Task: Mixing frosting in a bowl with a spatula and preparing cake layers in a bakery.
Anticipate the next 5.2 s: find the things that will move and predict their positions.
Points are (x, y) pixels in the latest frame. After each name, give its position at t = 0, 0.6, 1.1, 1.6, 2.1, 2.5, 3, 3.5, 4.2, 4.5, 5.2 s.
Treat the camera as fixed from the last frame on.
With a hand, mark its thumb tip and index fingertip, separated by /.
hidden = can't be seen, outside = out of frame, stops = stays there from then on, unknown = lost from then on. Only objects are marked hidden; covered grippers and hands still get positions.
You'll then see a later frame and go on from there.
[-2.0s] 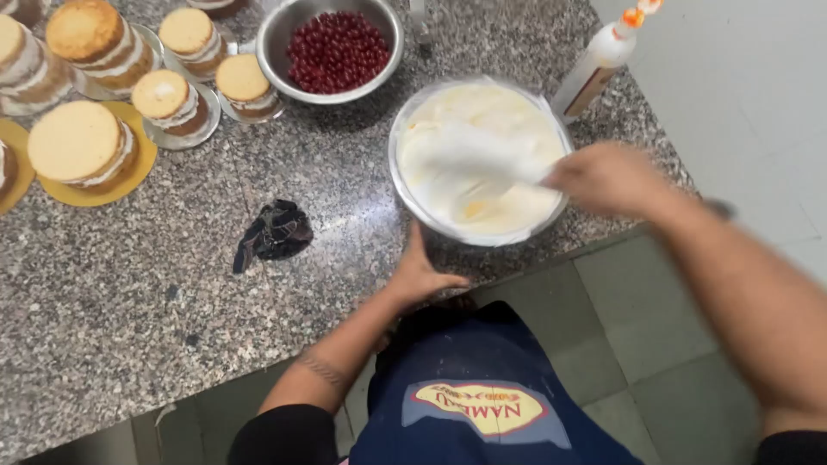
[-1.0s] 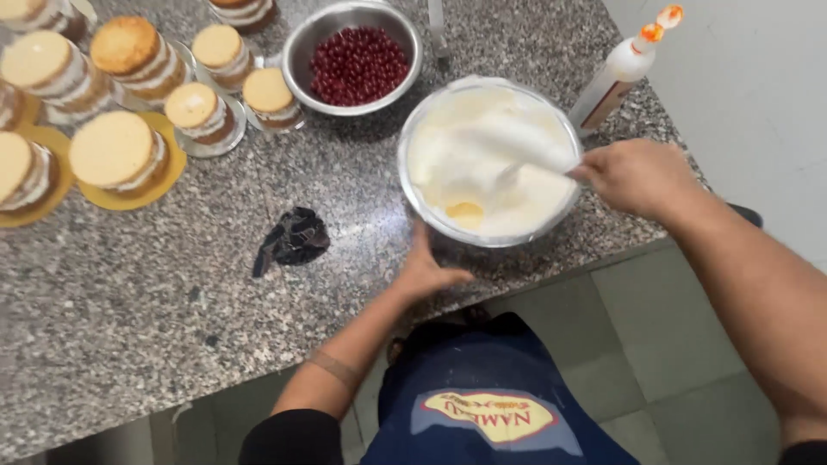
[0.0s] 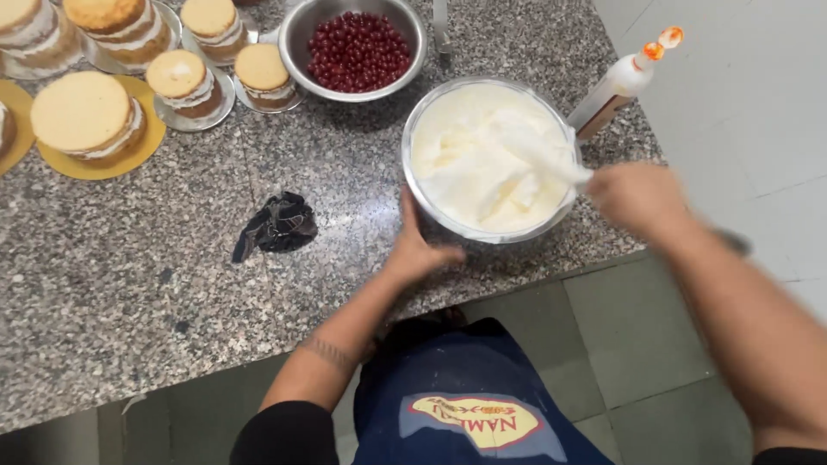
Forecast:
steel bowl of white frosting: (490, 163) (486, 151) (468, 148) (464, 156) (464, 151) (472, 168) (472, 168) (480, 169) (447, 167) (445, 167) (436, 166)
long black-handled icing spatula: (594, 181) (567, 215) (552, 172) (662, 229) (572, 236) (678, 227) (513, 186) (554, 130) (507, 259) (518, 236) (582, 155)
left hand: (469, 250)/(404, 180) (421, 183)/(426, 185) (386, 151)/(386, 157) (379, 151)/(379, 158) (380, 164)/(384, 171) (411, 239)/(421, 237) (363, 267)/(375, 259) (424, 207)/(421, 190) (417, 240)/(413, 224) (450, 276)/(456, 264) (374, 195)/(372, 193)
right hand: (572, 204)/(562, 199) (579, 227)/(581, 241) (572, 208)/(565, 177) (693, 270)/(674, 242) (603, 281)/(592, 249) (725, 273)/(703, 256) (535, 186)/(517, 178) (595, 141)/(538, 127) (518, 270)/(496, 262) (532, 245)/(508, 237) (643, 165)/(598, 154)

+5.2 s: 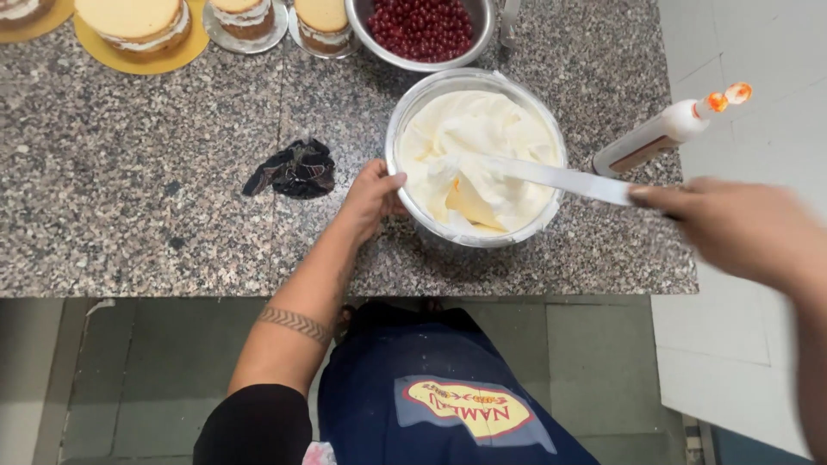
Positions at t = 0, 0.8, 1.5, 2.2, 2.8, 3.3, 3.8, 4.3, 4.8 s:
steel bowl of white frosting: (476, 160) (464, 152) (474, 160) (476, 169) (492, 168) (502, 176) (506, 177) (483, 158) (498, 162)
long black-handled icing spatula: (620, 192) (522, 266) (587, 145) (640, 126) (510, 273) (587, 167) (621, 178) (538, 282) (544, 190)
left hand: (405, 171)/(403, 169) (405, 206)/(407, 194) (380, 192)/(396, 199) (439, 179)/(438, 167) (455, 241)/(456, 231) (395, 205)/(410, 213) (448, 175)/(449, 159) (425, 203)/(424, 194) (440, 243)/(450, 235)
right hand: (679, 219)/(636, 196) (545, 293)/(538, 265) (603, 211)/(599, 160) (699, 160)/(640, 120) (529, 301)/(514, 275) (618, 239)/(599, 195) (709, 212)/(638, 178) (559, 314)/(551, 286) (575, 246)/(562, 213)

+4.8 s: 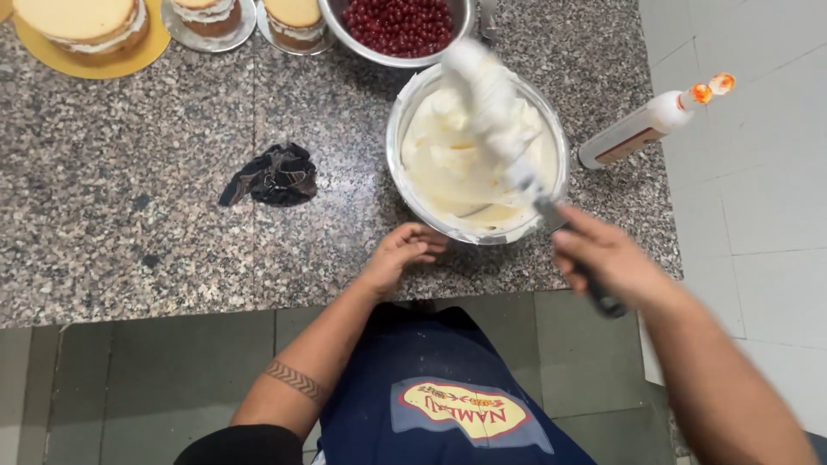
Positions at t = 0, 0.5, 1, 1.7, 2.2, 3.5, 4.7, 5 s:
steel bowl of white frosting: (477, 155) (477, 155) (477, 155) (477, 155) (498, 158) (530, 179) (524, 185) (518, 168)
long black-handled icing spatula: (527, 183) (591, 199) (637, 159) (620, 172) (599, 188) (559, 260) (557, 251) (532, 252)
left hand: (424, 241)/(434, 232) (391, 226)/(397, 217) (389, 226)/(391, 213) (401, 231)/(391, 211) (471, 268)/(419, 191) (496, 247)/(469, 170) (499, 283)/(468, 210) (499, 260)/(467, 191)
right hand: (560, 239)/(546, 205) (649, 224)/(601, 201) (657, 197)/(648, 174) (664, 210)/(647, 196) (601, 198)/(594, 186) (565, 276)/(559, 264) (561, 263)/(550, 248) (547, 271)/(543, 265)

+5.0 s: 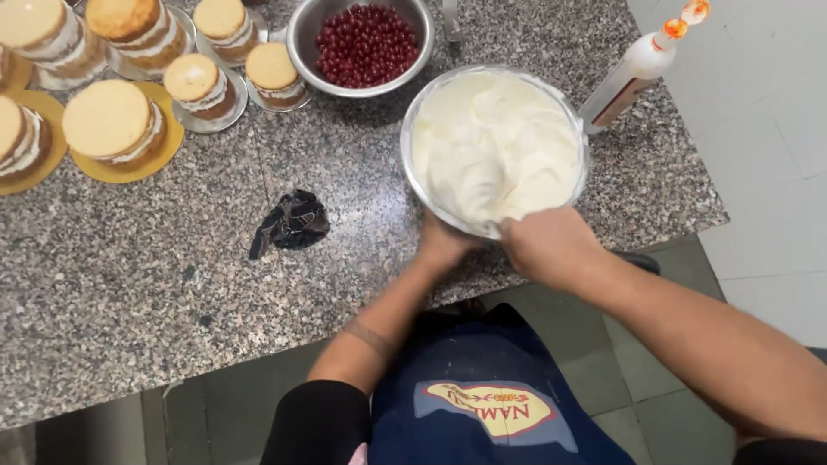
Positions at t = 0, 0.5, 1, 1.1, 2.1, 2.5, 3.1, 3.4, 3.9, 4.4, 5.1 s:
steel bowl of white frosting: (494, 155) (489, 166) (481, 149) (483, 145) (512, 130) (508, 138) (499, 127) stops
long black-handled icing spatula: (523, 232) (568, 192) (556, 179) (544, 201) (639, 251) (612, 245) (572, 274) (576, 232) (634, 266) (614, 305) (600, 245)
left hand: (495, 249)/(452, 190) (489, 282)/(423, 207) (459, 224)/(407, 168) (457, 216)/(401, 167) (445, 211)/(447, 199) (468, 213)/(477, 199) (414, 191)/(416, 181) (391, 226)/(390, 212) (392, 229)/(389, 215) (392, 257)/(387, 237) (408, 337)/(390, 309)
right hand: (542, 247)/(539, 242) (568, 200)/(557, 194) (567, 180)/(565, 186) (558, 206)/(557, 218) (670, 301)/(651, 264) (631, 276)/(618, 262) (601, 302)/(601, 286) (589, 284)/(594, 257) (640, 311)/(640, 282) (628, 351)/(615, 315) (618, 293)/(616, 262)

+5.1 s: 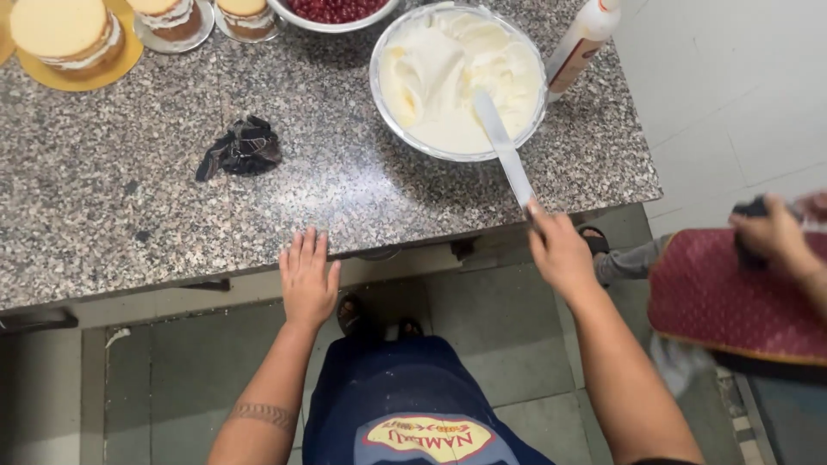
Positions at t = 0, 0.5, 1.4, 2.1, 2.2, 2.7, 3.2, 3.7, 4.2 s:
long black-handled icing spatula: (521, 187) (490, 196) (146, 173) (23, 251) (12, 256) (52, 202) (84, 198) (82, 224) (62, 202)
crumpled black cloth: (243, 149) (243, 149) (243, 149) (207, 79) (189, 23) (257, 128) (227, 181) (208, 180) (244, 174)
left hand: (335, 261)/(321, 233) (331, 272)/(317, 237) (162, 284)/(175, 274) (90, 311)/(98, 325) (88, 316)/(97, 327) (67, 302)/(51, 291) (87, 280)/(82, 283) (67, 304)/(48, 299) (46, 309)/(32, 311)
right hand: (532, 234)/(533, 203) (497, 231)/(489, 217) (153, 244)/(158, 223) (124, 49)/(140, 59) outside (197, 90)/(199, 63) (139, 182)/(113, 157) (94, 163)/(83, 161) (202, 201)/(173, 195)

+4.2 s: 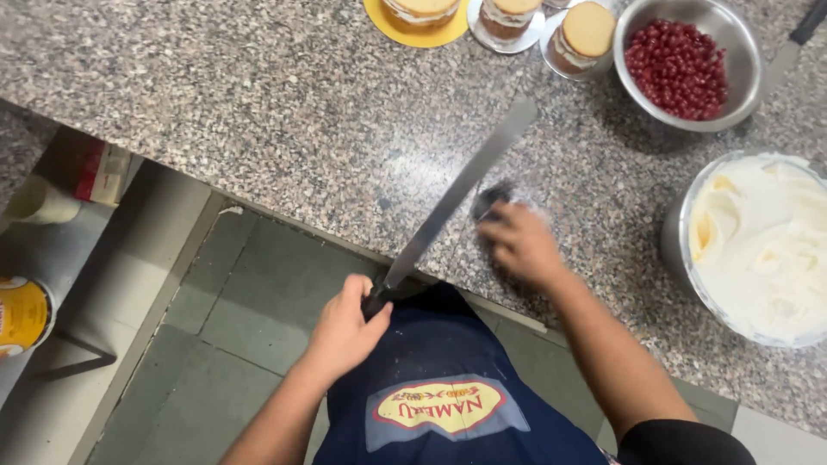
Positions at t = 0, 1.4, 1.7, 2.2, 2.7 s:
long black-handled icing spatula: (442, 213) (414, 114) (343, 171) (365, 158) (349, 63)
crumpled black cloth: (494, 204) (567, 206) (555, 202) (554, 204) (546, 205)
left hand: (387, 304)/(368, 293) (422, 219)/(410, 215) (417, 200)/(412, 204) (406, 199)/(407, 208) (407, 171)/(400, 183)
right hand: (502, 244)/(482, 225) (577, 216)/(601, 194) (574, 214)/(598, 195) (570, 221)/(593, 199) (570, 224)/(592, 203)

